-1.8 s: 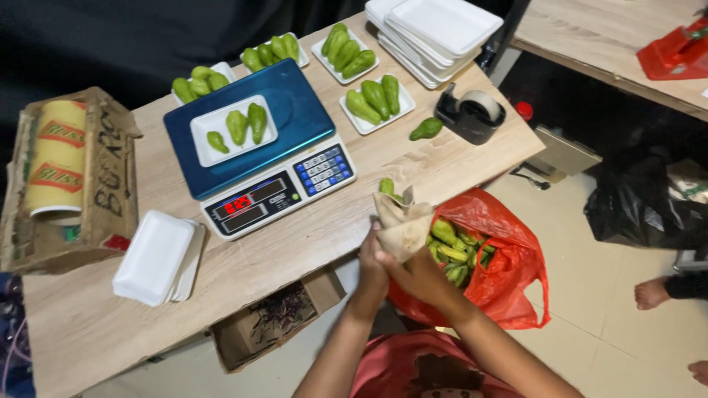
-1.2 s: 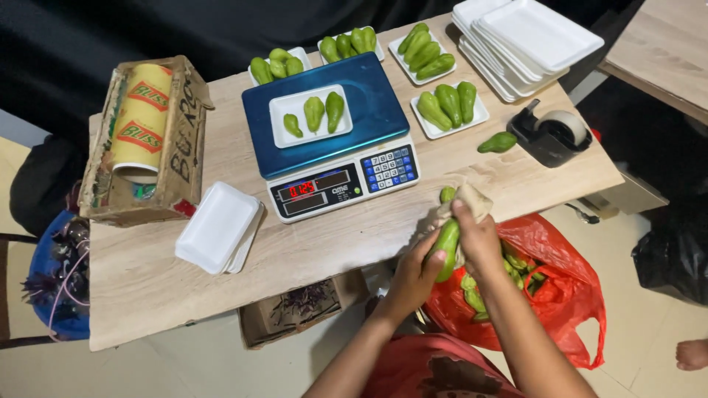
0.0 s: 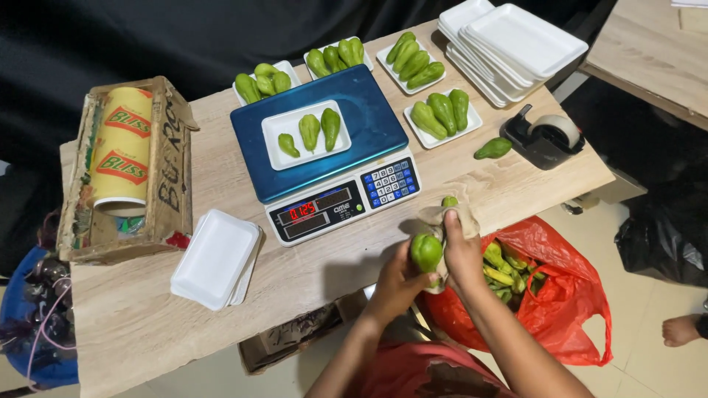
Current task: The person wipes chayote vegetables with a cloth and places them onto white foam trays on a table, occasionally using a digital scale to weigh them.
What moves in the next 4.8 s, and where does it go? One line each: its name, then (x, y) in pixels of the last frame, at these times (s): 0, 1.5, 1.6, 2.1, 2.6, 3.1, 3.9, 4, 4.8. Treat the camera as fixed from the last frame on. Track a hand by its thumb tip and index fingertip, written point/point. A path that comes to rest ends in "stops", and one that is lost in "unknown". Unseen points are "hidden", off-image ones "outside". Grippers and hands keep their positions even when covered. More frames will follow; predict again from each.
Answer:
beige cloth: (456, 227) (408, 279) (411, 276) (420, 250) (400, 246) (422, 255) (428, 257) (431, 258) (434, 259)
large green chayote: (426, 252) (255, 138) (262, 127) (283, 114) (357, 180) (266, 119) hidden hidden (271, 133)
small green chayote: (288, 145) (288, 145) (288, 145) (348, 177) (411, 211) (433, 221) (442, 225) (446, 226) (449, 227)
left hand: (439, 276)/(422, 237) (284, 151)/(252, 132) (284, 139)/(262, 129) (309, 130)/(282, 119) (368, 181)/(367, 173) (287, 125)/(262, 114) (321, 137)/(307, 113) (319, 137)/(306, 119) (329, 117)/(313, 106)
right hand: (442, 210)/(448, 211) (398, 259)/(396, 255) (410, 258)/(402, 264) (441, 208)/(429, 204) (389, 213)/(401, 191) (425, 228)/(434, 216) (431, 230)/(440, 218) (437, 228)/(447, 218) (442, 232)/(450, 221)

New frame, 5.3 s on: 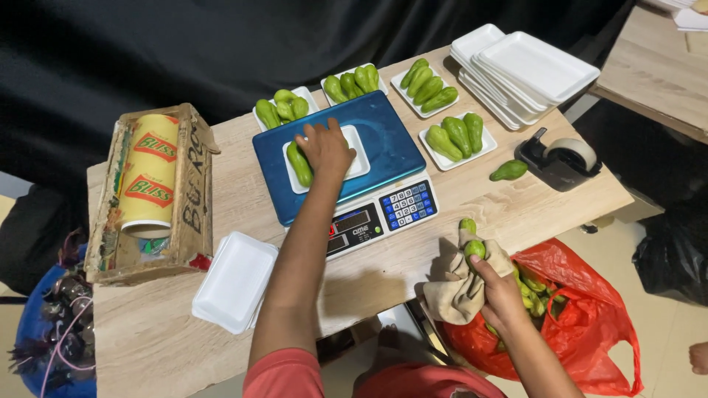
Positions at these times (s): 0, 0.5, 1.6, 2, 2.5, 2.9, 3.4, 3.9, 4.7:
beige cloth: (459, 283) (457, 282) (451, 290) (462, 293) (471, 293) (468, 290) (484, 276) (547, 312) (681, 369)
small green chayote: (475, 251) (475, 252) (442, 281) (388, 218) (328, 154) stops
left hand: (352, 151)/(334, 130) (405, 165)/(392, 154) (449, 287)/(451, 268) (394, 235)/(385, 208) (327, 161)/(324, 147) (323, 157)/(327, 144) (422, 243)/(420, 242) (521, 335)/(521, 315) (486, 336)/(479, 328)
right hand: (471, 258)/(477, 244) (478, 252)/(475, 247) (451, 259)/(435, 276) (473, 254)/(463, 271) (489, 255)/(477, 265) (484, 252)/(472, 261) (511, 263)/(486, 259) (589, 299)/(555, 291) outside/(706, 347)

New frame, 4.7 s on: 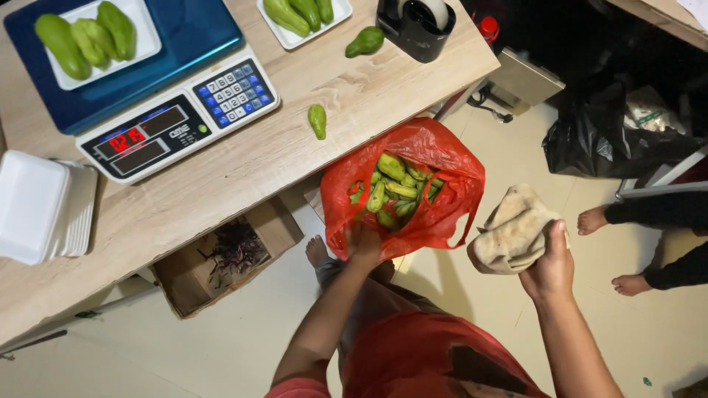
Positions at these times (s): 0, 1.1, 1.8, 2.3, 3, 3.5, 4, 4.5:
beige cloth: (511, 232) (540, 262) (521, 261) (473, 213) (405, 153) (388, 146) (440, 162) (444, 183)
large pale green chayote: hidden hidden hidden (395, 196) (385, 184) (384, 186) (410, 162) (401, 198)
left hand: (374, 232)/(372, 227) (370, 152)/(358, 164) (380, 200)/(358, 198) (382, 209)/(395, 194) (399, 198)/(367, 157) (401, 196)/(400, 164) (404, 188)/(384, 159) (390, 195)/(397, 155)
right hand: (567, 223)/(537, 209) (581, 259)/(551, 249) (557, 254)/(537, 246) (513, 215)/(488, 200) (378, 141)/(370, 134) (375, 159)/(371, 163) (462, 116)/(427, 118) (458, 153)/(442, 161)

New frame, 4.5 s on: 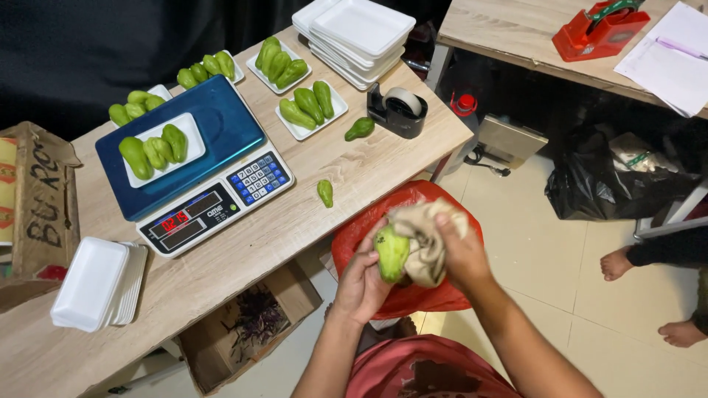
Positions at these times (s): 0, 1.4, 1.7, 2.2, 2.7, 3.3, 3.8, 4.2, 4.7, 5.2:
beige cloth: (427, 237) (411, 221) (411, 212) (405, 217) (333, 200) (324, 202) (334, 208) (312, 215) (313, 199) (322, 185)
large pale green chayote: (392, 252) (414, 262) (397, 253) (382, 254) (328, 244) (320, 248) (323, 245) (322, 243) (321, 241) (315, 237)
left hand: (380, 250)/(386, 217) (415, 270)/(402, 238) (395, 261)/(388, 223) (380, 257)/(386, 229) (325, 251)/(325, 220) (322, 229)/(324, 202) (310, 223)/(331, 234) (303, 216)/(320, 211) (297, 220)/(311, 210) (288, 228)/(316, 202)
right hand: (433, 211)/(424, 219) (410, 227)/(402, 217) (411, 214)/(395, 207) (402, 220)/(399, 214) (328, 205)/(326, 197) (317, 221)/(316, 213) (338, 230)/(338, 197) (309, 238)/(304, 224) (304, 231)/(311, 201) (317, 180)/(318, 202)

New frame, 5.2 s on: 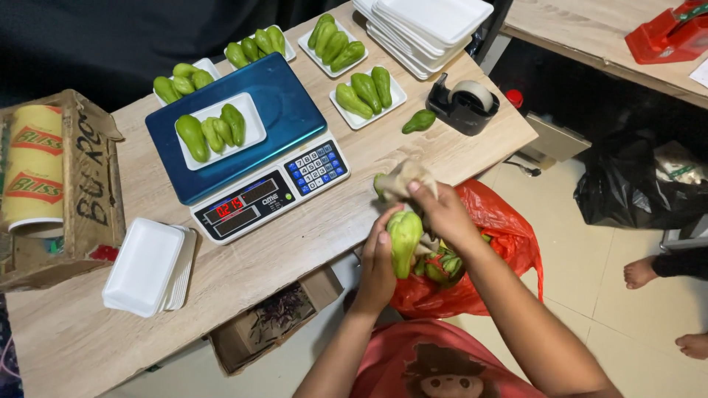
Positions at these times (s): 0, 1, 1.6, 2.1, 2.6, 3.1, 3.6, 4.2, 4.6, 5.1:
beige cloth: (409, 185) (395, 190) (415, 181) (389, 191) (347, 232) (357, 204) (368, 190) (367, 204) (373, 245) (356, 251)
large pale green chayote: (404, 240) (371, 229) (404, 237) (393, 234) (361, 206) (348, 227) (363, 230) (353, 234) (341, 221) (295, 181)
left hand: (380, 230)/(401, 202) (346, 207)/(380, 220) (378, 206)/(395, 203) (382, 218)/(388, 208) (330, 215)/(345, 209) (318, 202)/(351, 204) (333, 210)/(362, 205) (374, 246)/(359, 215) (349, 226)/(332, 206) (285, 166)/(294, 160)
right hand: (406, 179)/(403, 202) (389, 219)/(393, 195) (420, 176)/(410, 193) (396, 202)/(391, 213) (358, 235)/(341, 212) (370, 213)/(357, 202) (369, 212)/(362, 190) (355, 220)/(351, 229) (369, 204)/(357, 216) (357, 243)/(357, 258)

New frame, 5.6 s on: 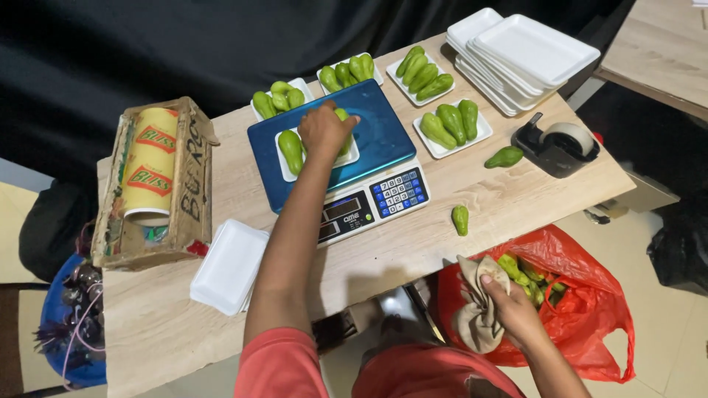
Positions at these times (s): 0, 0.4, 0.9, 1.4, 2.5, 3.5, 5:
beige cloth: (480, 304) (491, 302) (491, 299) (489, 300) (564, 340) (438, 210) (386, 248)
large pale green chayote: (343, 124) (344, 128) (345, 132) (346, 137) stops
left hand: (358, 117)/(334, 107) (361, 129)/(333, 121) (372, 130)/(337, 105) (472, 302)/(458, 283) (557, 391)/(539, 353) (322, 165)/(310, 149) (342, 160)/(313, 145)
right hand: (485, 279)/(474, 287) (497, 277)/(484, 283) (497, 276)/(484, 283) (506, 270)/(494, 271) (565, 315)/(540, 305) (428, 201)/(429, 215) (347, 148)/(354, 119)

